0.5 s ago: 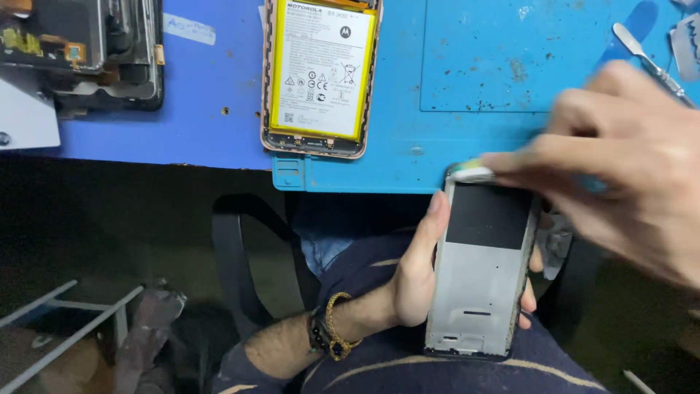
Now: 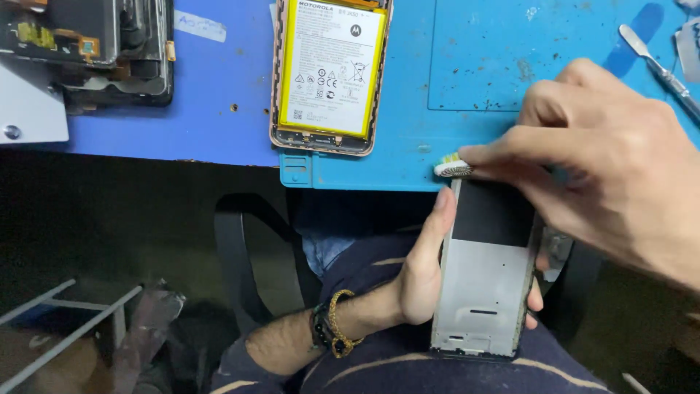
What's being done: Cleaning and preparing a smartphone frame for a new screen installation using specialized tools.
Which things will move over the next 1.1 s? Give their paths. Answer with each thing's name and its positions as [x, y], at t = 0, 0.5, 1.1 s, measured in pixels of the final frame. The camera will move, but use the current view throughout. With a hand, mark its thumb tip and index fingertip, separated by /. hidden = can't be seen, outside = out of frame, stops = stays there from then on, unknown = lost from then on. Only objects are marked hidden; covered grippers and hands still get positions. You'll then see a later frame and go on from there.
smartphone frame: [487, 265] [506, 258] [502, 257]
white toothbrush: [487, 166] [671, 146] [582, 81]
left hand: [435, 196]/[528, 250] [428, 176]/[555, 224] [457, 174]/[557, 241]
right hand: [518, 185]/[500, 156] [658, 158]/[636, 140] [552, 136]/[543, 125]

